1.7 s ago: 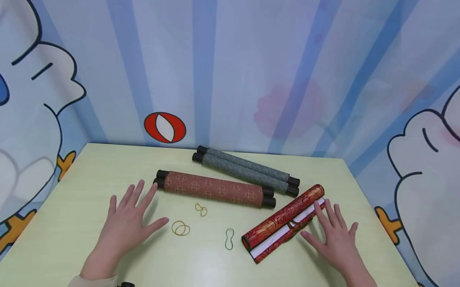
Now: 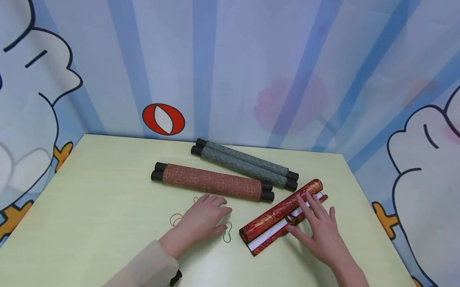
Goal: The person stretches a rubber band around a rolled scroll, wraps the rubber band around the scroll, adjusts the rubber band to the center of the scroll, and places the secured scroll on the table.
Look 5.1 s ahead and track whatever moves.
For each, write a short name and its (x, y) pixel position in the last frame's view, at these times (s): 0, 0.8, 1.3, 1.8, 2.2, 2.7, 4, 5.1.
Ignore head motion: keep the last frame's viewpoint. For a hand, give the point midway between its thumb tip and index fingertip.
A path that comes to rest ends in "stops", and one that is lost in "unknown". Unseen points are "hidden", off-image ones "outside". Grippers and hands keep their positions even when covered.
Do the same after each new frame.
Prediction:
green rubber band: (227, 232) (228, 232) (227, 230) (224, 213) (227, 203) (233, 202) (232, 193) (233, 194)
left hand: (229, 214) (229, 216) (228, 214) (225, 204) (228, 196) (232, 191) (229, 188) (235, 188)
right hand: (287, 205) (279, 206) (273, 205) (262, 202) (249, 202) (236, 203) (233, 193) (234, 191)

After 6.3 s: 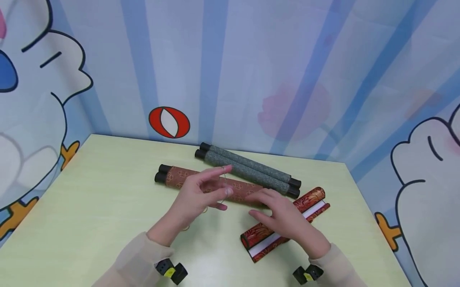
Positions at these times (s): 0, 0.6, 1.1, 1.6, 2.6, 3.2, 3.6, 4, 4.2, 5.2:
red and gold patterned scroll: (285, 223) (285, 223) (285, 223) (285, 222) (286, 222) (286, 224) (286, 223) (286, 224) (286, 223) (294, 198)
right hand: (246, 201) (260, 208) (267, 219) (268, 224) (265, 222) (266, 225) (265, 223) (264, 222) (264, 219) (264, 190)

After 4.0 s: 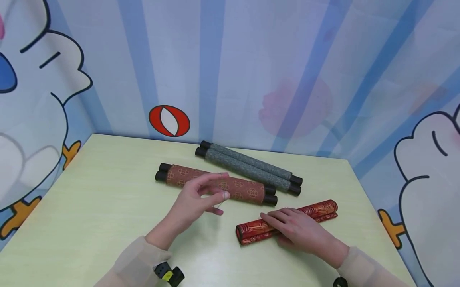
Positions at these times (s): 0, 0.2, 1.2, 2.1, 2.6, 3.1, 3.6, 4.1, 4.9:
red and gold patterned scroll: (287, 222) (287, 220) (294, 196) (289, 193) (289, 194) (288, 193) (287, 193) (286, 192) (287, 187)
green rubber band: (221, 199) (222, 199) (227, 197) (228, 191) (231, 192) (232, 192) (233, 193) (231, 197) (236, 187)
right hand: (265, 220) (265, 217) (265, 188) (258, 186) (258, 187) (258, 187) (256, 183) (255, 182) (259, 176)

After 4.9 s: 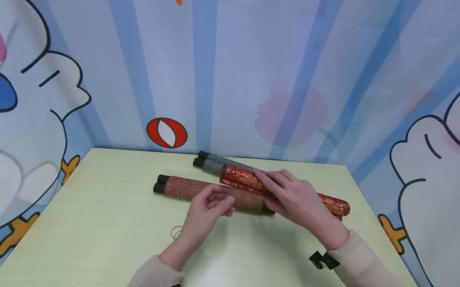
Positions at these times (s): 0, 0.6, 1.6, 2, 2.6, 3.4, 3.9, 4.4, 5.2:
red and gold patterned scroll: (283, 192) (287, 190) (283, 190) (282, 189) (281, 190) (280, 184) (279, 184) (279, 187) (275, 193)
green rubber band: (233, 194) (235, 188) (236, 178) (237, 180) (239, 183) (235, 179) (232, 179) (227, 176) (222, 177)
left hand: (231, 191) (234, 193) (236, 179) (238, 184) (244, 204) (237, 185) (233, 183) (231, 177) (225, 174)
right hand: (256, 182) (257, 179) (249, 178) (251, 180) (250, 180) (252, 173) (254, 172) (255, 174) (249, 181)

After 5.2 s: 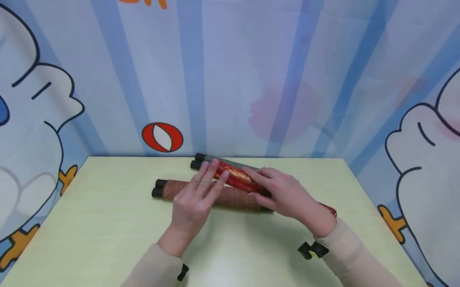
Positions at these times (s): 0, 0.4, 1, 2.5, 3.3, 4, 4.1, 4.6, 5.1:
red and gold patterned scroll: (272, 191) (270, 190) (267, 191) (268, 190) (269, 184) (262, 185) (261, 184) (249, 178) (244, 180)
green rubber band: (218, 178) (223, 178) (220, 189) (218, 186) (222, 180) (217, 179) (216, 178) (211, 177) (211, 179)
left hand: (221, 175) (222, 176) (220, 184) (216, 182) (220, 177) (220, 174) (217, 173) (210, 172) (210, 176)
right hand: (246, 180) (243, 183) (241, 188) (236, 186) (236, 179) (234, 180) (236, 181) (264, 177) (266, 180)

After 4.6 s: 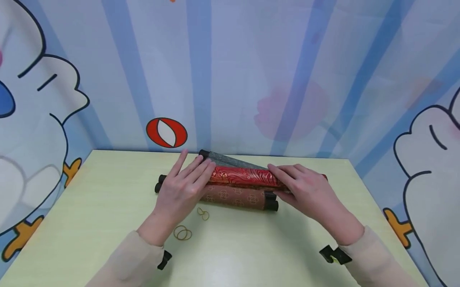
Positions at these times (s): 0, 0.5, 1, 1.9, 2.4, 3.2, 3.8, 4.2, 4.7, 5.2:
red and gold patterned scroll: (252, 178) (247, 180) (248, 180) (247, 180) (245, 182) (243, 185) (242, 186) (242, 183) stops
green rubber band: (214, 175) (214, 177) (216, 178) (217, 178) (216, 181) (213, 184) (215, 185) (211, 182) (211, 183) hidden
left hand: (213, 170) (213, 175) (216, 175) (217, 176) (216, 179) (216, 182) (217, 183) (209, 181) (213, 183) (218, 178)
right hand: (268, 177) (269, 181) (270, 181) (267, 179) (266, 180) (262, 182) (261, 182) (261, 181) (257, 180) (255, 180)

